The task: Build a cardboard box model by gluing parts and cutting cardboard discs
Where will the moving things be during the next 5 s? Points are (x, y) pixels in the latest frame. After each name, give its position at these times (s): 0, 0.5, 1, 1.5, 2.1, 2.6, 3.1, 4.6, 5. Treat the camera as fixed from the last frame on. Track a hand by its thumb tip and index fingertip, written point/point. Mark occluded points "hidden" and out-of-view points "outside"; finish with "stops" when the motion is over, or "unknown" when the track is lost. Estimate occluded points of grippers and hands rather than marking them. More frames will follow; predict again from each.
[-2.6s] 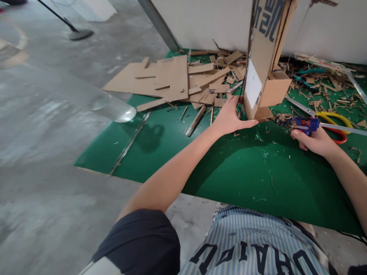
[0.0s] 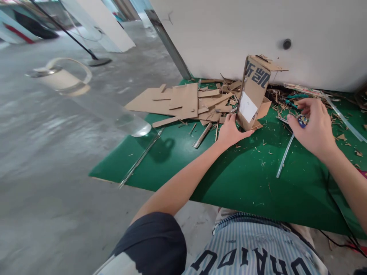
cardboard box model: (254, 92) (270, 94) (288, 87) (292, 81) (289, 81) (259, 100) (258, 96) (256, 99) (257, 99)
blue hot glue gun: (300, 122) (301, 126) (302, 129) stops
left hand: (254, 132)/(239, 117) (262, 138)/(244, 120) (237, 111)/(236, 125) (254, 134)/(253, 137) (259, 139)/(258, 140) (272, 153)/(271, 151) (258, 135)/(258, 131) (243, 101)/(238, 104) (242, 101)/(238, 108)
right hand: (290, 115)/(293, 102) (266, 105)/(272, 112) (287, 92)/(295, 98) (292, 85)/(297, 95) (289, 88)/(294, 100) (263, 112)/(265, 117) (263, 113)/(268, 118) (262, 113)/(264, 119) (262, 114)/(264, 120)

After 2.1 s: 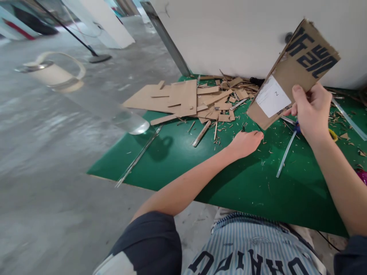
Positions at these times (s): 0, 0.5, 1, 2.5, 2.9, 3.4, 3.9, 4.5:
cardboard box model: (291, 76) (259, 97) stops
left hand: (259, 138)/(259, 139) (272, 152)/(272, 150) (258, 134)/(258, 130) (242, 98)/(238, 101) (241, 98)/(238, 105) (242, 97)/(240, 96) (244, 97)/(236, 94) (242, 100)/(236, 97)
right hand: (292, 84)/(297, 97) (264, 110)/(266, 115) (263, 110)/(269, 116) (262, 111)/(265, 117) (263, 112)/(265, 118) (262, 112)/(264, 117) (263, 112)/(265, 117) (261, 114)/(264, 120)

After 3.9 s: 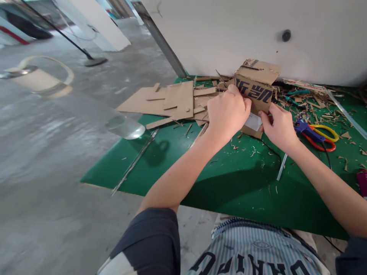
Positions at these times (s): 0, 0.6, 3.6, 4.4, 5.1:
cardboard box model: (256, 95) (255, 95) (258, 84) (250, 76) (250, 75)
left hand: (241, 98)/(233, 95) (239, 101)/(233, 98) (261, 146)/(263, 135) (269, 138)/(267, 129) (268, 134)/(269, 125)
right hand: (261, 113)/(263, 118) (259, 115)/(263, 121) (261, 102)/(259, 104) (252, 95)/(250, 92) (252, 93)/(252, 87)

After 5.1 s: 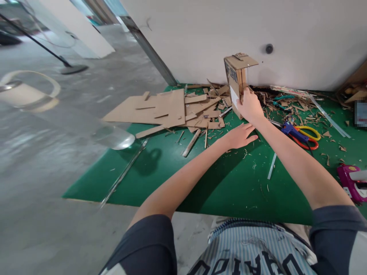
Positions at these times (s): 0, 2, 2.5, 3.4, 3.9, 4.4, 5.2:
blue hot glue gun: (290, 131) (288, 101) (292, 117) stops
scissors with red and yellow handles: (302, 136) (302, 136) (291, 130) (293, 133) (297, 129) (297, 107) (270, 127)
small folded cardboard piece: hidden (199, 103) (264, 140) (265, 115) (262, 109) (249, 88) (247, 93)
left hand: (258, 137)/(258, 128) (197, 105)/(197, 102) (259, 141)/(257, 138) (261, 117)/(260, 114) (258, 111)/(256, 108) (247, 93)/(244, 88) (245, 98)/(242, 96)
right hand: (240, 100)/(240, 94) (293, 108)/(294, 101) (292, 131)/(292, 126) (299, 143)/(296, 125) (303, 135)/(300, 126) (281, 112)/(286, 102) (264, 138)/(266, 116)

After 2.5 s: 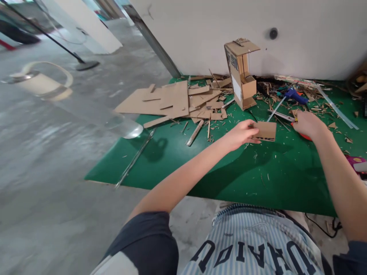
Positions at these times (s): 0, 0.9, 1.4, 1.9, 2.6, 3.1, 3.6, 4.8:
scissors with red and yellow handles: (294, 121) (296, 124) (300, 120) (299, 94) (271, 114) (273, 114) (277, 113) (300, 109)
small folded cardboard piece: (265, 131) (267, 106) (265, 99) (251, 76) (248, 80) (244, 84) (261, 132) (202, 96)
left hand: (260, 131)/(259, 128) (263, 107)/(262, 105) (260, 101)/(259, 98) (248, 81)/(245, 76) (246, 85)/(243, 85) (242, 90)/(242, 82) (277, 120)/(272, 130) (213, 82)/(207, 91)
right hand: (295, 123)/(296, 117) (302, 135)/(300, 117) (306, 127)/(304, 117) (284, 102)/(289, 91) (265, 128)/(268, 106) (269, 127)/(268, 108) (275, 126)/(270, 108) (293, 118)/(293, 101)

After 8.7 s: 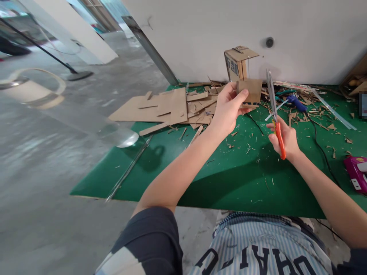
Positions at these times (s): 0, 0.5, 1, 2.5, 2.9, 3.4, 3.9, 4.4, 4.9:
small folded cardboard piece: (250, 90) (257, 95) (257, 97) (251, 91) (255, 95) (257, 98) (253, 95) (253, 92) (254, 90)
left hand: (249, 88)/(246, 88) (259, 93)/(252, 94) (258, 93)/(254, 98) (255, 92)/(253, 90) (263, 101)/(258, 97) (265, 103)/(260, 99) (260, 102)/(256, 97) (257, 98)/(254, 96) (259, 95)/(255, 95)
right hand: (267, 134)/(269, 115) (263, 137)/(266, 116) (265, 128)/(268, 124) (265, 129)/(267, 121) (261, 136)/(265, 115) (266, 127)/(269, 126) (266, 125)/(272, 133) (264, 129)/(266, 119) (263, 130)/(264, 120)

